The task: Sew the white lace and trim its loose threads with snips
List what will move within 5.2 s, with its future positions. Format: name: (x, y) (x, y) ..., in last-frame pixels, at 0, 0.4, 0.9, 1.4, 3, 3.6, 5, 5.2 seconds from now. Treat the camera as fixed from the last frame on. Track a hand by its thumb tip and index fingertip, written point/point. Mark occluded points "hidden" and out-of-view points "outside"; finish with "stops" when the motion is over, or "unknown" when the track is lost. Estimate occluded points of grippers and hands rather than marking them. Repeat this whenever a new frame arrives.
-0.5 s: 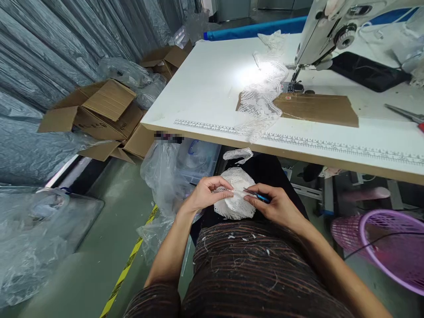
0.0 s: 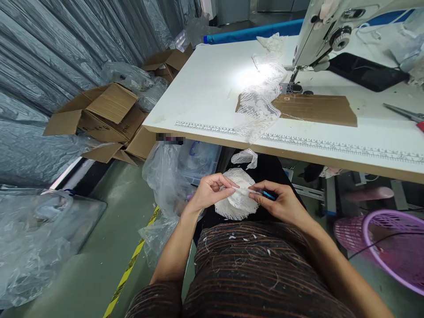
blue thread snips: (264, 193) (273, 189) (271, 184) (268, 182) (272, 173) (257, 155) (244, 228) (245, 224)
white lace piece: (244, 158) (244, 158) (244, 158) (244, 158) (243, 159) (234, 157) (225, 152) (227, 153)
left hand: (236, 193)/(230, 192) (238, 190)/(230, 189) (239, 186)/(231, 183) (238, 185)/(232, 170) (236, 159)/(239, 165) (232, 167)/(233, 165) (215, 157)/(214, 155) (217, 159)/(215, 157)
right hand: (251, 196)/(247, 194) (255, 191)/(255, 188) (256, 188)/(256, 185) (256, 187)/(255, 184) (260, 169)/(258, 171) (246, 155)/(244, 165) (244, 233)/(236, 232) (245, 229)/(235, 227)

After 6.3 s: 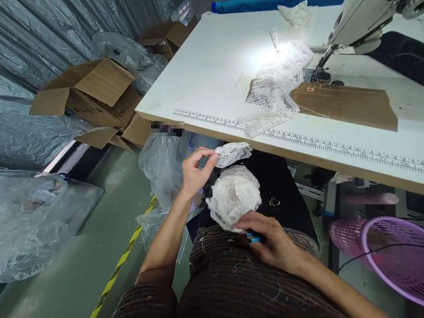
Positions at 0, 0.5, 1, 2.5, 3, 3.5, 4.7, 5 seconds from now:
blue thread snips: (252, 237) (250, 199) (261, 171) (241, 190) (242, 190) (246, 186) (259, 198) (246, 186)
round stack of white lace pieces: (235, 197) (233, 196) (235, 210) stops
long chain of sewn white lace: (277, 85) (277, 85) (277, 85) (270, 96) (270, 99) (273, 95) (270, 114) (271, 109)
white lace piece: (233, 154) (229, 151) (242, 168) (229, 194) (230, 194) (232, 191) (237, 194) (234, 191)
left hand: (218, 158)/(217, 156) (216, 156)/(215, 153) (240, 178)/(245, 172) (236, 193)/(239, 190) (240, 195)/(239, 198) (240, 192)/(237, 197) (247, 196)/(243, 196) (244, 192)/(241, 195)
right hand: (249, 237)/(233, 228) (241, 202)/(237, 200) (246, 174)/(241, 178) (245, 189)/(246, 206) (244, 190)/(244, 203) (246, 187)/(247, 198) (253, 201)/(248, 209) (248, 186)/(252, 202)

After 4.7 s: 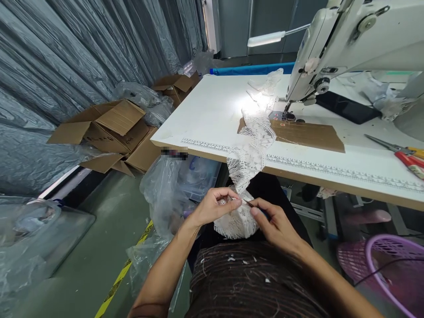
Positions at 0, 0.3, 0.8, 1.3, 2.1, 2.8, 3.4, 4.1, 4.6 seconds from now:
blue thread snips: (254, 208) (243, 199) (241, 197) (243, 199) (287, 186) (248, 195) (264, 198) (259, 194) (257, 191)
long chain of sewn white lace: (254, 141) (255, 138) (253, 138) (258, 123) stops
white lace piece: (235, 204) (233, 202) (233, 202) (234, 203) (273, 204) (242, 206) (243, 202) (240, 199) (240, 197)
left hand: (243, 205)/(241, 207) (241, 202)/(239, 206) (241, 201)/(237, 206) (240, 201)/(237, 205) (230, 210)/(233, 192) (246, 201)/(242, 182) (246, 200)/(249, 187) (242, 194)/(235, 192) (239, 191)/(228, 179)
right hand: (249, 210)/(246, 220) (244, 198)/(249, 213) (244, 198)/(248, 211) (244, 198)/(247, 212) (275, 191)/(271, 192) (246, 204)/(238, 211) (251, 200)/(245, 192) (250, 196)/(240, 188) (249, 194)/(243, 192)

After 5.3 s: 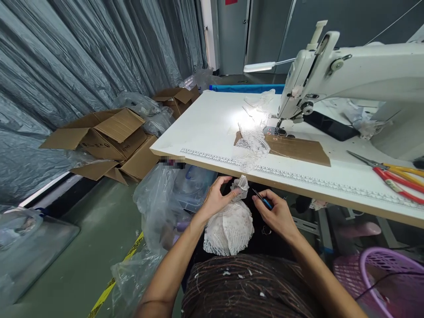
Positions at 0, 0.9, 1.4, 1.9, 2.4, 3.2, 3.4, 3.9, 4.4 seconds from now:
blue thread snips: (263, 200) (258, 218) (272, 189) (249, 185) (234, 209) (250, 199) (252, 191) (251, 186) (256, 195)
long chain of sewn white lace: (254, 137) (251, 155) (250, 156) (249, 142) (248, 142) (248, 142) (247, 144) (244, 145) (244, 143)
white lace piece: (240, 186) (236, 222) (240, 218) (237, 217) (227, 218) (224, 214) (199, 202) (233, 198) (233, 197)
left hand: (240, 192)/(234, 183) (242, 212)/(243, 210) (245, 217)/(246, 217) (236, 215)/(238, 215) (232, 213)/(234, 214) (229, 208)/(230, 212) (204, 190)/(204, 192) (239, 194)/(239, 190) (231, 196)/(230, 201)
right hand: (254, 199)/(256, 204) (245, 217)/(245, 224) (263, 185)/(262, 195) (250, 188)/(240, 195) (235, 208)/(238, 222) (243, 195)/(242, 196) (240, 189)/(243, 183) (244, 189)/(241, 187) (250, 198)/(249, 197)

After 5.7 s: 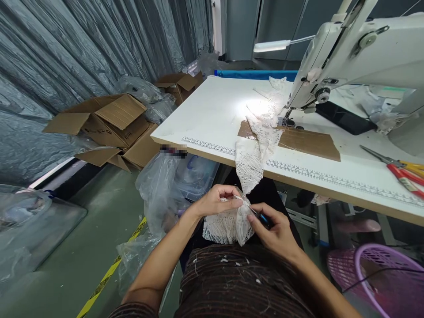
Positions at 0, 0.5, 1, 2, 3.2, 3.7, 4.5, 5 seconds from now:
blue thread snips: (259, 216) (244, 197) (243, 191) (284, 193) (279, 192) (257, 206) stops
round stack of white lace pieces: (225, 226) (225, 226) (225, 226) (225, 226) (225, 226) (231, 216) stops
white lace piece: (237, 210) (235, 209) (237, 212) (225, 206) (251, 211) hidden hidden hidden
left hand: (246, 206)/(242, 208) (241, 201)/(240, 205) (240, 201)/(238, 204) (228, 198)/(233, 192) (235, 204)/(241, 191) (223, 218)/(229, 215) (220, 215)/(221, 215) (238, 253)/(244, 254)
right hand: (250, 215)/(246, 216) (248, 198)/(246, 213) (247, 196)/(243, 206) (274, 198)/(271, 197) (266, 197)/(262, 196) (246, 209)/(247, 210) (248, 211)/(248, 211) (251, 212)/(251, 215)

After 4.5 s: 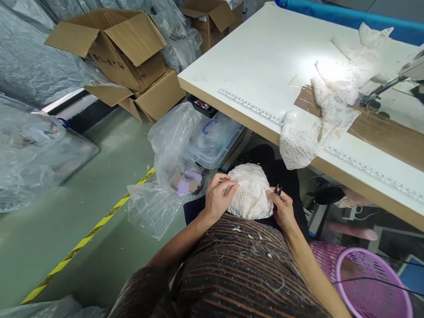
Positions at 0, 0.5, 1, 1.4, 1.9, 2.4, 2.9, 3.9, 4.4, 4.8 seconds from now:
blue thread snips: (278, 192) (281, 194) (285, 192) (309, 190) (301, 194) (275, 188) (298, 192) (318, 193) (310, 86) (322, 63)
round stack of white lace pieces: (250, 191) (247, 193) (252, 192) (248, 189) (249, 186) (249, 187) (244, 177) (234, 165) (247, 77) (247, 79)
left hand: (238, 189)/(238, 189) (252, 229)/(256, 231) (245, 200)/(242, 173) (253, 208)/(272, 176) (245, 185)/(247, 162) (248, 188)/(246, 176) (235, 168)/(238, 168) (218, 148)/(226, 147) (245, 61)/(245, 68) (269, 50)/(271, 25)
right hand: (267, 193)/(265, 193) (271, 196)/(268, 198) (272, 188)/(271, 180) (299, 182)/(296, 173) (295, 184)/(282, 182) (270, 186)/(265, 186) (288, 188)/(276, 190) (299, 190)/(290, 196) (294, 85)/(291, 103) (304, 64)/(296, 93)

